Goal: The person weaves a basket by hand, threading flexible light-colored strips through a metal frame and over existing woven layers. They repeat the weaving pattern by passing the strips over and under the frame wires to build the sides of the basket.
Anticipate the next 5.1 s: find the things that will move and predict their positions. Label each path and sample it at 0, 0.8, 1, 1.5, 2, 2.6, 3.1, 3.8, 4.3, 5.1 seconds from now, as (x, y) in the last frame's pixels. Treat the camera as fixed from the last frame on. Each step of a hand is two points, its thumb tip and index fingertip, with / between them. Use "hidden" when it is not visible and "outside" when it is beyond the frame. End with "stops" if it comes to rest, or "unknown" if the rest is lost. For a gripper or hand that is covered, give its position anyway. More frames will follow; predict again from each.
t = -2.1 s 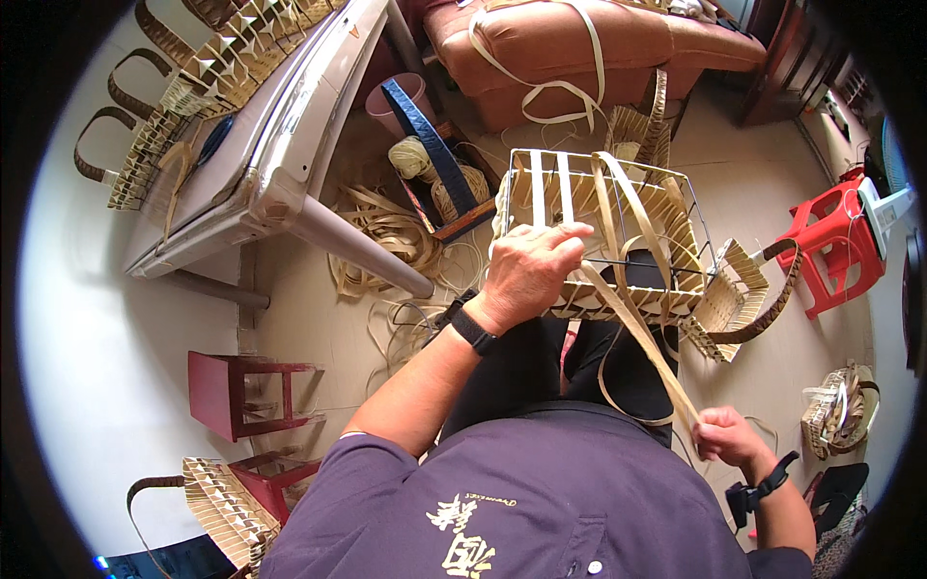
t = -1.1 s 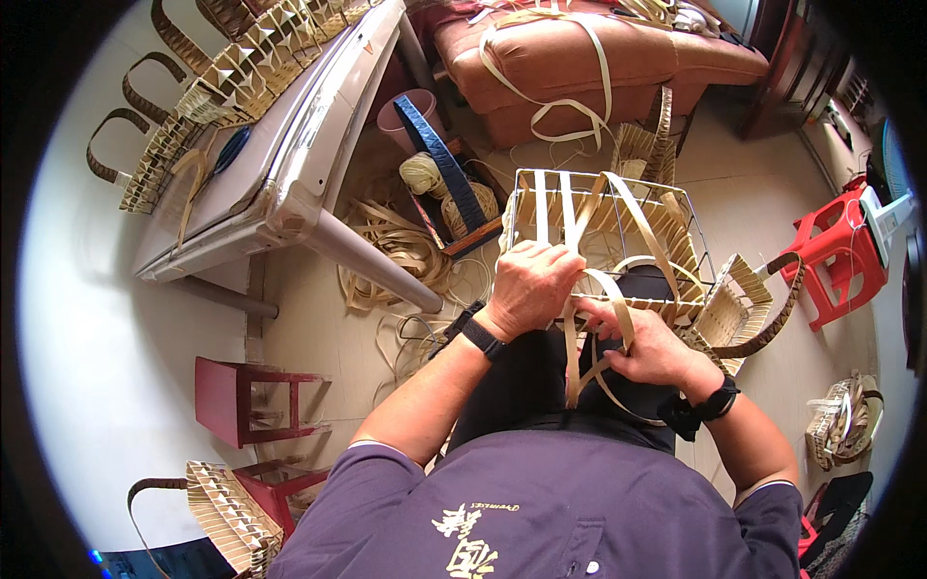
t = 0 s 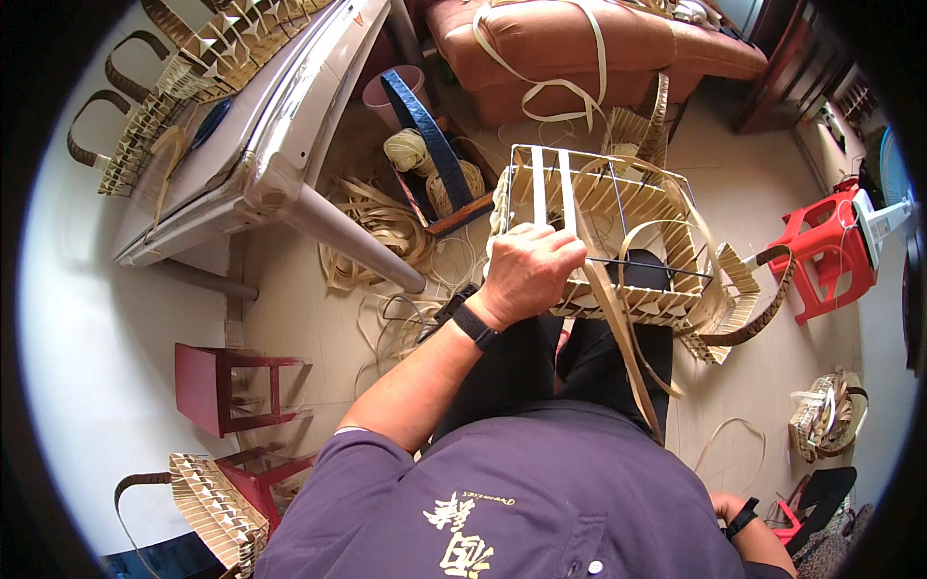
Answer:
long light-colored weaving strip: (620, 330) (607, 325) (624, 339) (612, 317) (617, 314) (602, 296) (629, 325) (633, 315) (619, 303) (622, 330)
left hand: (588, 274)/(584, 272) (574, 268)/(568, 264) (580, 268)/(574, 271) (579, 264)/(576, 259) (572, 265)/(568, 268) (570, 261)/(568, 263) (593, 271)/(587, 272) (581, 262)/(575, 266) (580, 267)/(579, 268) (572, 263)/(573, 264)
right hand: (685, 502)/(686, 508) (631, 326)/(639, 326) (692, 436)/(694, 437) (690, 384)/(688, 384) (650, 346)/(649, 360) (611, 307)/(617, 309) (699, 478)/(699, 485) (690, 374)/(690, 361) (657, 367)/(661, 366) (709, 415)/(709, 410)

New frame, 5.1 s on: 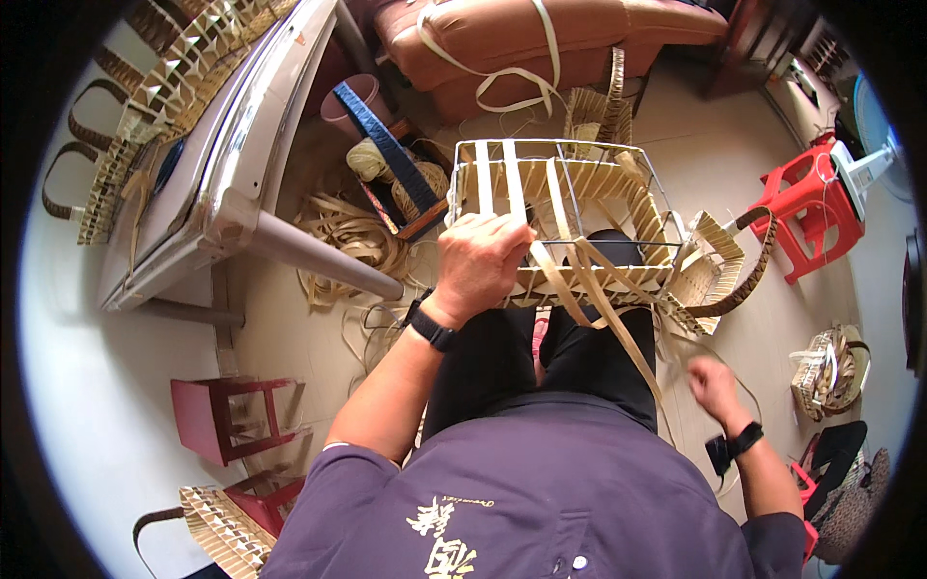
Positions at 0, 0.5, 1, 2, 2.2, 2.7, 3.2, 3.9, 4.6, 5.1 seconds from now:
long light-colored weaving strip: (608, 316) (597, 305) (602, 286) (591, 301) (612, 312) (593, 314) (603, 306) (591, 309) (585, 278) (608, 322)
left hand: (539, 255)/(540, 256) (528, 256)/(526, 259) (520, 252)/(517, 256) (534, 256)/(531, 259) (548, 257)/(544, 261) (538, 252)/(536, 257) stops
right hand: (706, 394)/(706, 388) (648, 354)/(643, 329) (752, 269)/(751, 279) (645, 357)/(647, 358) (703, 456)/(701, 457) (645, 333)/(640, 323) (685, 405)/(682, 406) (633, 321)/(626, 313) (616, 320)/(619, 328) (723, 528)/(725, 529)

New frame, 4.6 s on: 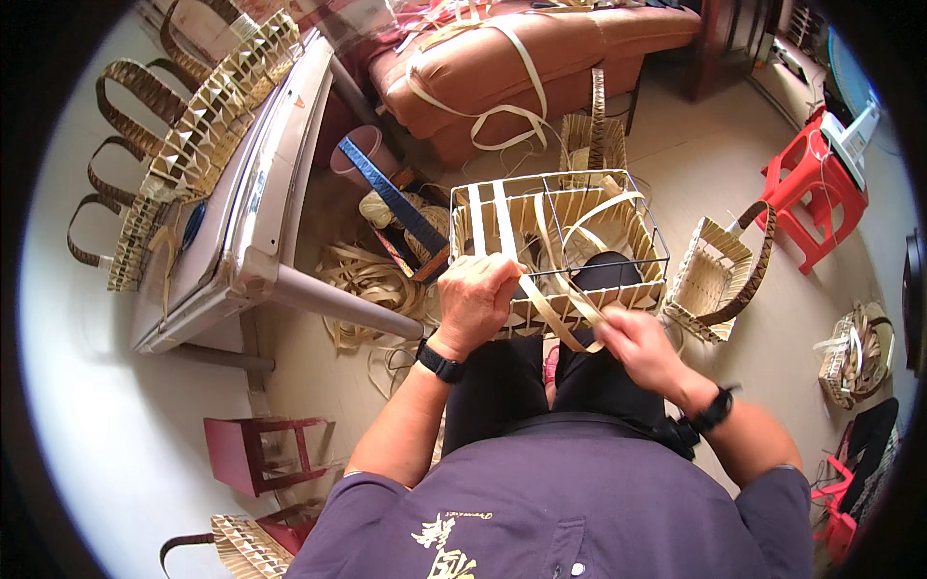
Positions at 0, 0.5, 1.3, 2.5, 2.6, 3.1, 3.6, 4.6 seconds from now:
long light-colored weaving strip: (579, 304) (621, 342) (609, 326) (620, 340) (625, 343) (561, 330) (617, 335) (553, 333)
left hand: (526, 289)/(525, 292) (532, 291)/(528, 295) (526, 291)/(524, 296) (527, 291)/(525, 295) (529, 292)/(525, 295) (516, 290)/(514, 294) (528, 292)/(527, 296) (534, 303)/(542, 301)
right hand: (613, 341)/(618, 348) (758, 528)/(759, 528) (694, 397)/(695, 399) (755, 507)/(759, 503) (755, 503)/(759, 500) (606, 358)/(598, 353) (768, 484)/(770, 483) (606, 356)/(598, 329)

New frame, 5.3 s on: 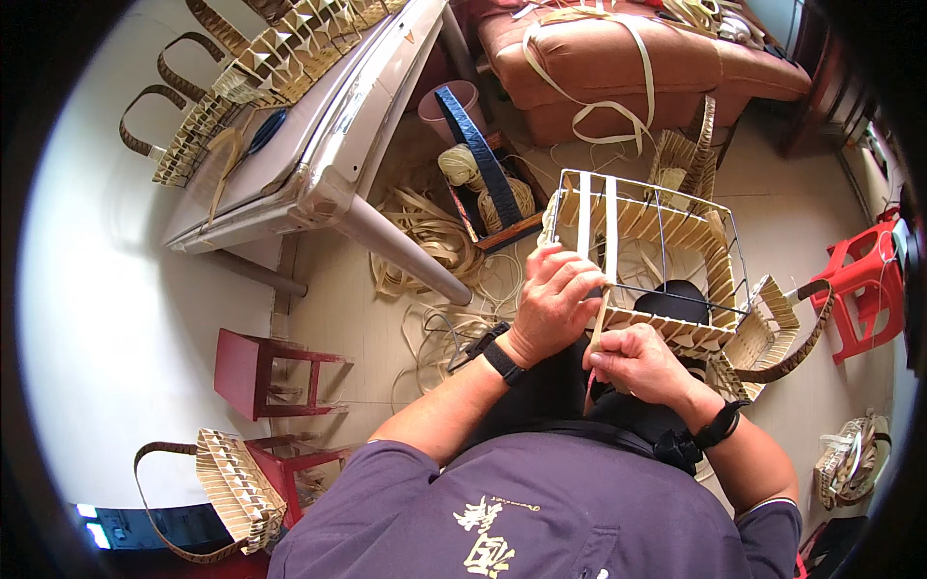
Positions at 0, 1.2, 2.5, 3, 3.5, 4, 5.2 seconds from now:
long light-colored weaving strip: (597, 333) (612, 318) (727, 234) (610, 287) (606, 282) (629, 298) (651, 340)
left hand: (611, 314)/(617, 298) (620, 299)/(621, 298) (631, 300)/(620, 295) (617, 294)/(608, 289) (612, 295)/(603, 293) (623, 305)/(627, 292) (621, 297)/(620, 299)
right hand: (602, 364)/(600, 375) (611, 340)/(607, 358) (845, 208)/(843, 194) (633, 307)/(631, 275) (619, 284)/(606, 294) (649, 311)/(646, 327) (774, 431)/(770, 418)

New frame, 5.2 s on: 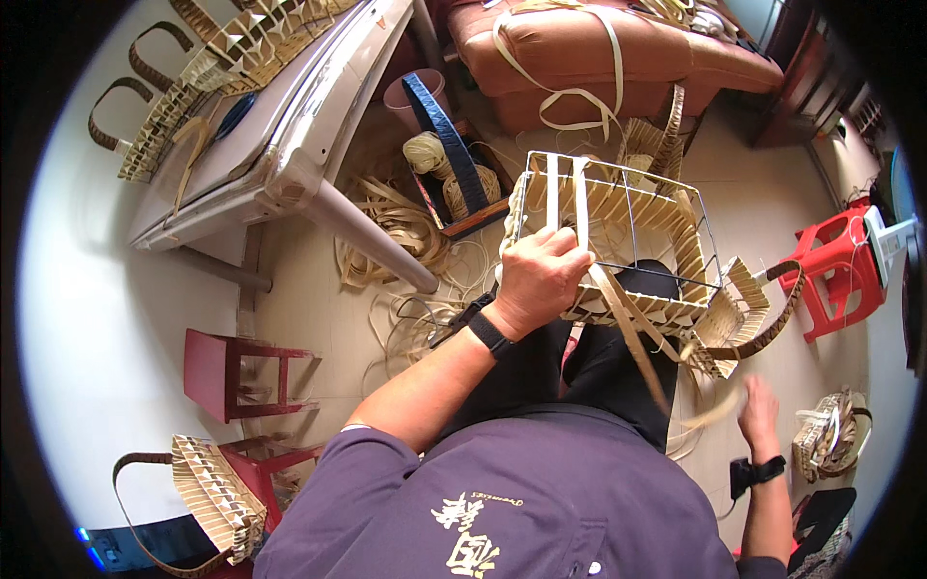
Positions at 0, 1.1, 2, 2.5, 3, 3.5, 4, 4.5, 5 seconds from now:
long light-colored weaving strip: (630, 326) (638, 295) (626, 302) (624, 300) (641, 331) (617, 301) (650, 345) (611, 327) (637, 351)
right hand: (758, 416)/(754, 402) (670, 347)/(668, 349) (643, 373)/(634, 361) (666, 370)/(666, 368) (728, 502)/(726, 502) (639, 365)/(643, 359) (732, 547)/(733, 544) (656, 376)/(649, 374) (733, 511)/(735, 509)

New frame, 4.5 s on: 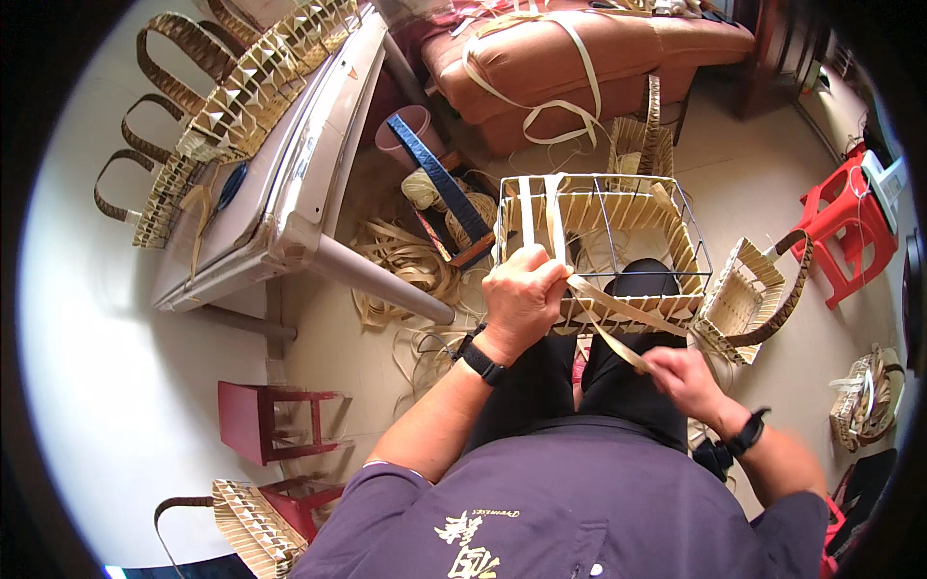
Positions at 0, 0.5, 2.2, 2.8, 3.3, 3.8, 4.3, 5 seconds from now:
long light-colored weaving strip: (611, 336) (647, 349) (661, 330) (616, 309) (661, 326) (622, 318) (635, 314) (610, 299)
right hand: (663, 376)/(657, 375) (768, 488)/(769, 486) (786, 538)/(791, 535) (634, 350)/(631, 323) (775, 518)/(779, 519) (658, 370)/(655, 343) (733, 425)/(714, 408) (650, 359)/(649, 316)

